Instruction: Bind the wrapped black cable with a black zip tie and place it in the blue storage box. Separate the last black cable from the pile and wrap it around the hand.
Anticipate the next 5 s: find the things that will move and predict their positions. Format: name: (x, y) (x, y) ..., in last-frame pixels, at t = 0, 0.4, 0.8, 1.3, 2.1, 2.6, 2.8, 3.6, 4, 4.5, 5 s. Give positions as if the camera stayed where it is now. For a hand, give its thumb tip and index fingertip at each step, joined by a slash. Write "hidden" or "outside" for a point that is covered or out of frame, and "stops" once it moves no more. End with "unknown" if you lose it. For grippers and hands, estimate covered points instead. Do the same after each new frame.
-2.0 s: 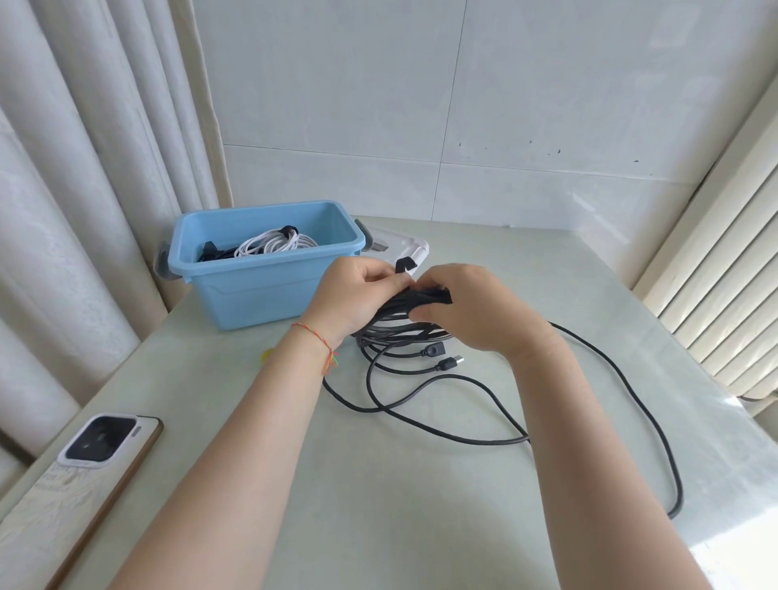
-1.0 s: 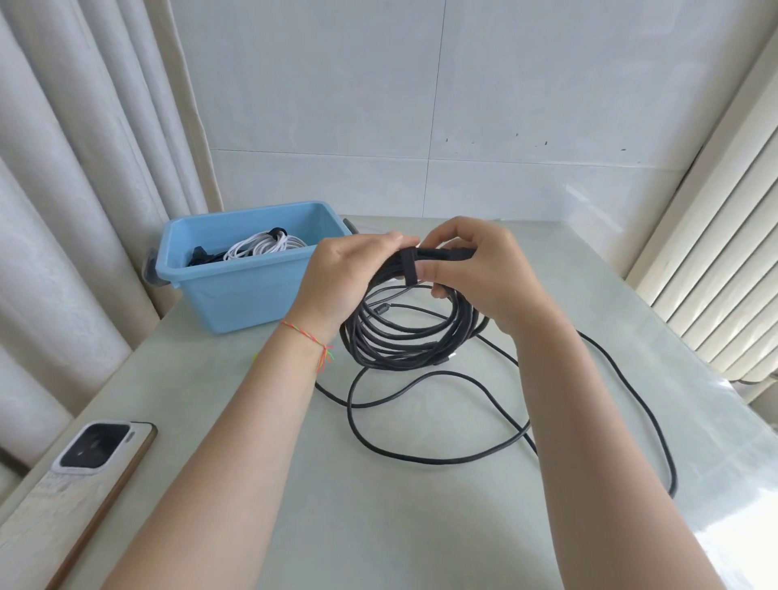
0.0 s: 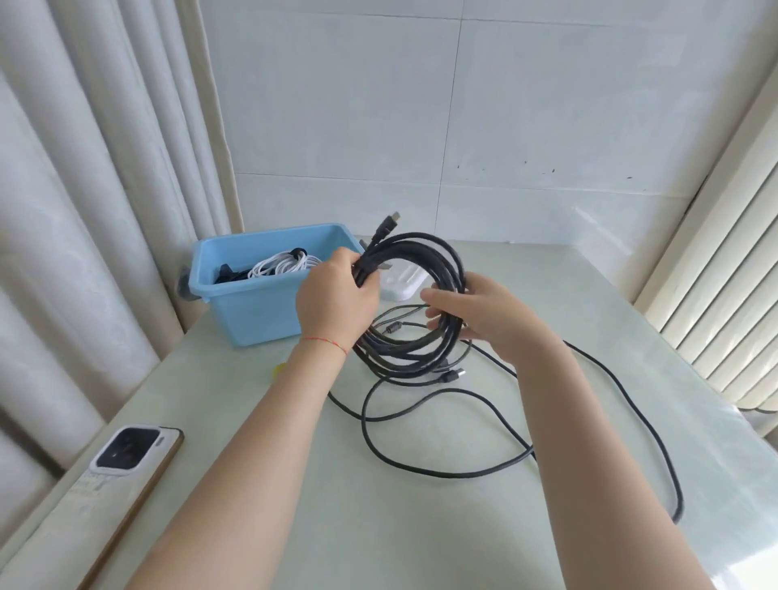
thick black coiled cable: (408, 304) (290, 229) (226, 227) (245, 231) (258, 275) stops
black USB extension cable: (459, 411) (459, 411) (459, 411) (459, 411) (459, 411) (460, 414) (476, 417) (505, 405) (503, 408) (505, 406) (488, 387)
left hand: (370, 262)/(360, 260) (290, 241)/(293, 246) (248, 230)/(231, 251) (308, 266)/(283, 228) (304, 215)/(294, 230) (402, 389)/(409, 378) (393, 364)/(386, 381) (410, 413)/(412, 381) (366, 342)/(383, 352) (366, 337)/(350, 345) (343, 298)/(355, 313)
right hand: (420, 295)/(429, 295) (349, 223)/(354, 255) (317, 227)/(319, 236) (310, 242)/(301, 250) (352, 234)/(339, 237) (440, 375)/(437, 375) (459, 326)/(466, 339) (453, 393)/(431, 381) (524, 373)/(520, 362) (440, 347)/(428, 306) (410, 364)/(425, 360)

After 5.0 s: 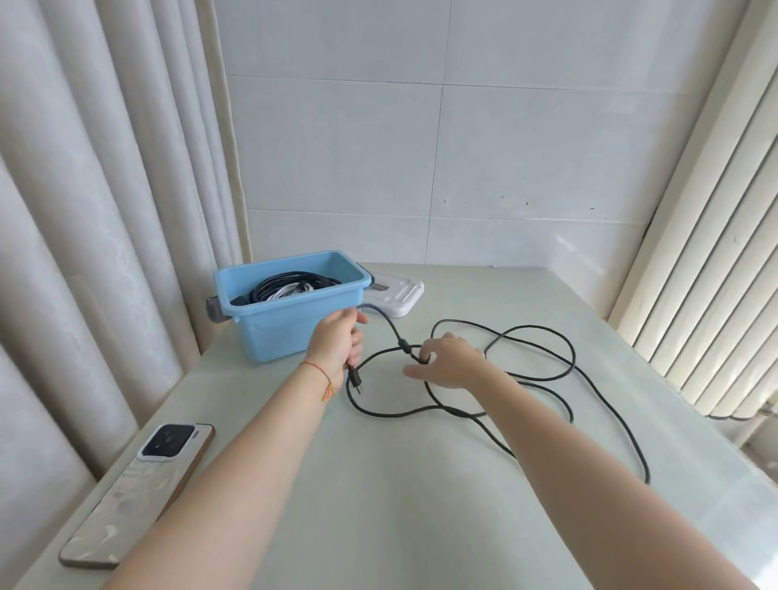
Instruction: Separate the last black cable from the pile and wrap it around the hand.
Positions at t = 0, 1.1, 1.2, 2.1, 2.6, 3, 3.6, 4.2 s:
black USB extension cable: (474, 371) (492, 355) (495, 354) (452, 366) (448, 333) (437, 363) (434, 367) (442, 344)
left hand: (353, 311)/(364, 324) (376, 285)/(396, 285) (379, 281)/(396, 281) (418, 338)/(408, 357) (317, 307)/(326, 306) (396, 284)/(401, 315) (427, 336)/(415, 368) (412, 308)/(424, 326)
right hand: (410, 368)/(423, 366) (452, 367)/(440, 367) (455, 368)/(451, 383) (447, 337)/(451, 343) (505, 337)/(509, 333) (436, 362)/(435, 366) (441, 346)/(436, 347) (460, 286)/(456, 292)

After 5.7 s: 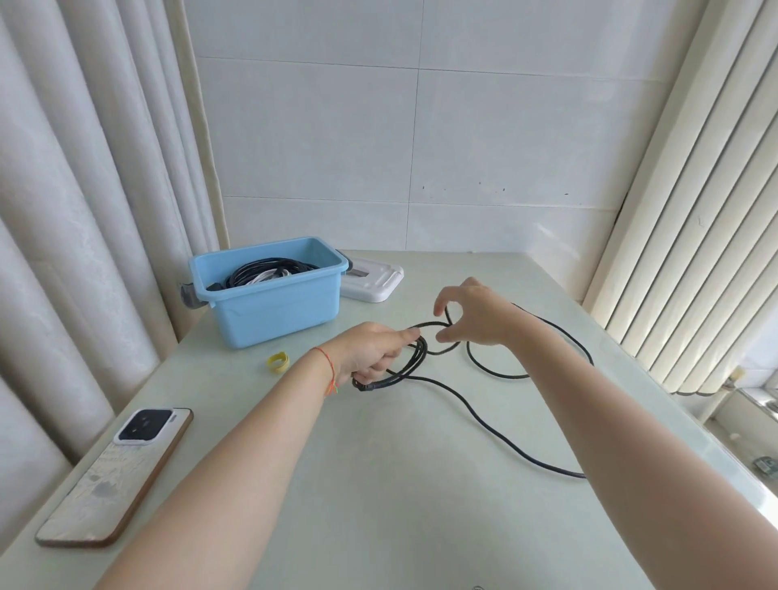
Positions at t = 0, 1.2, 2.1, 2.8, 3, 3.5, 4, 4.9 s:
black USB extension cable: (413, 359) (353, 309) (368, 323) (394, 359) (362, 319) (330, 310) (379, 346) (409, 342)
left hand: (418, 327)/(385, 343) (315, 292)/(314, 310) (397, 323)/(390, 340) (402, 321)/(365, 338) (327, 279)/(318, 311) (292, 296)/(294, 310) (388, 324)/(392, 338) (396, 294)/(374, 330)
right hand: (439, 336)/(438, 318) (452, 329)/(452, 322) (428, 359)/(433, 355) (438, 323)/(441, 323) (475, 325)/(475, 318) (483, 336)/(492, 341) (400, 325)/(406, 331) (399, 271)/(423, 313)

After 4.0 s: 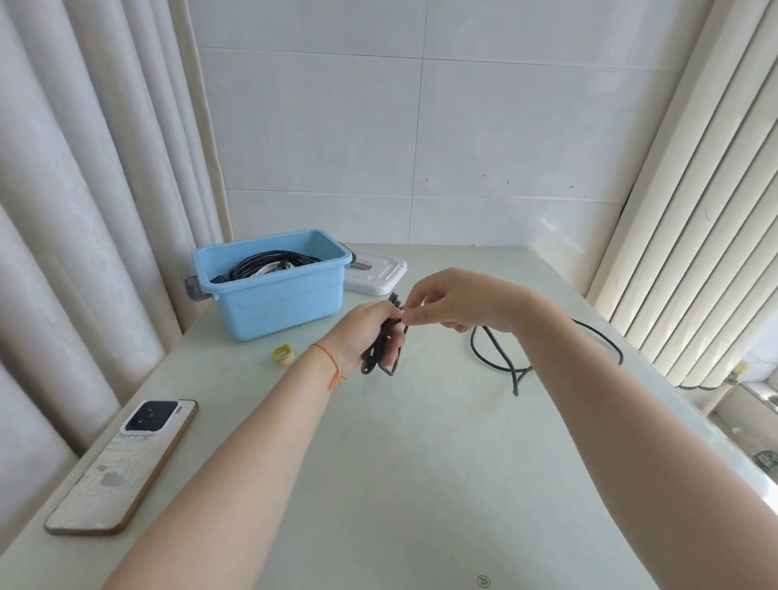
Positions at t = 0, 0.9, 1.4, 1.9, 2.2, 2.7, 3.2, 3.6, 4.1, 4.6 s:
black USB extension cable: (384, 338) (414, 334) (343, 316) (360, 298) (365, 310) (419, 359) (348, 318) (353, 311) (402, 366) (366, 317)
left hand: (393, 317)/(396, 331) (401, 286)/(380, 322) (303, 259)/(315, 281) (397, 269)/(398, 302) (414, 305)/(410, 338) (416, 314)/(388, 341) (320, 270)/(328, 292) (402, 285)/(407, 306) (429, 334)/(396, 361) (334, 272)/(329, 298)
right hand: (405, 317)/(411, 323) (404, 263)/(428, 306) (449, 341)/(454, 348) (413, 339)/(410, 357) (403, 342)/(430, 345) (432, 310)/(439, 320) (480, 340)/(485, 338) (406, 353)/(413, 371) (451, 347)/(451, 340) (456, 334)/(459, 339)

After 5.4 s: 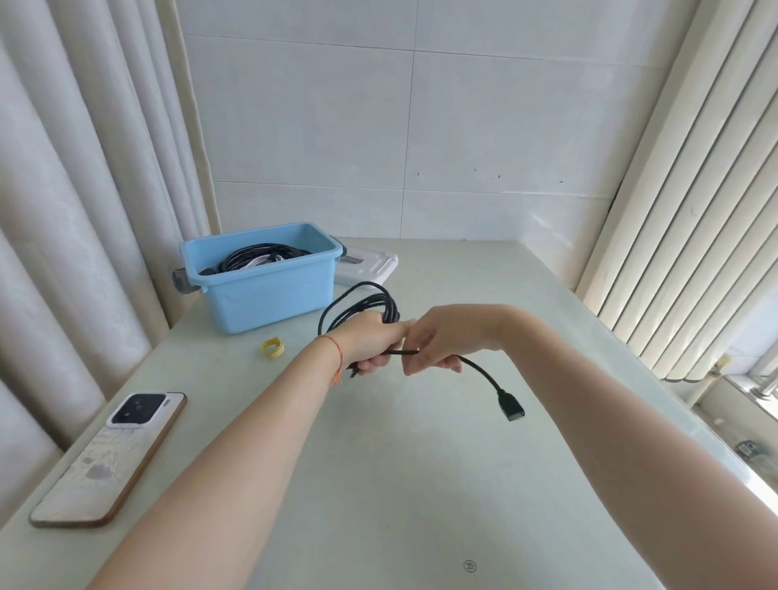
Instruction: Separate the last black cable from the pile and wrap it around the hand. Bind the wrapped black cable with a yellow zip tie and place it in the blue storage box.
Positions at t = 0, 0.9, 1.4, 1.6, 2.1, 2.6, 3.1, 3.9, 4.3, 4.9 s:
black USB extension cable: (365, 319) (400, 338) (389, 375) (355, 365) (252, 352) (323, 326) (404, 349) (401, 356) (396, 357) (390, 344)
yellow cable tie: (274, 348) (274, 348) (274, 348) (274, 348) (274, 348) (372, 309) (416, 330) (403, 342) (397, 336) (423, 342)
left hand: (415, 323)/(392, 345) (389, 304)/(370, 314) (399, 346)/(390, 343) (373, 338)/(359, 342) (247, 327)/(234, 330) (311, 310)/(295, 316) (386, 317)/(389, 334) (400, 342)/(402, 341) (392, 335)/(392, 337) (383, 319)/(382, 328)
right hand: (408, 368)/(414, 371) (402, 317)/(396, 318) (379, 299)/(401, 337) (374, 296)/(368, 336) (277, 360)/(280, 348) (378, 310)/(373, 317) (423, 326)/(414, 335) (408, 345)/(414, 346) (406, 351)/(400, 343) (422, 329)/(414, 328)

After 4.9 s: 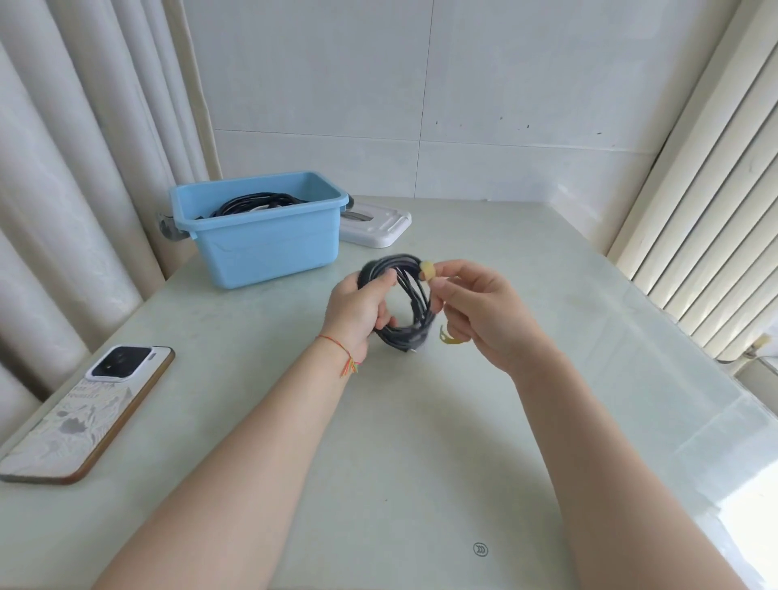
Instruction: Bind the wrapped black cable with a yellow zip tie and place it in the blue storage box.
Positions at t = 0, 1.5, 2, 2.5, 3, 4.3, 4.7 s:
black USB extension cable: (397, 302) (402, 299) (410, 304) (404, 313) (423, 333) (427, 324) (414, 321)
yellow cable tie: (435, 298) (407, 296) (414, 291) (408, 292) (426, 317) (433, 297) (417, 290)
left hand: (391, 274)/(389, 283) (391, 274)/(396, 294) (403, 280)/(417, 301) (406, 291)/(414, 311) (426, 319)/(426, 339) (430, 302)/(421, 304) (418, 287)/(410, 292)
right hand: (434, 283)/(425, 281) (411, 306)/(405, 303) (423, 301)/(435, 319) (449, 289)/(443, 271) (431, 309)/(413, 287) (434, 274)/(452, 267) (418, 291)/(419, 302)

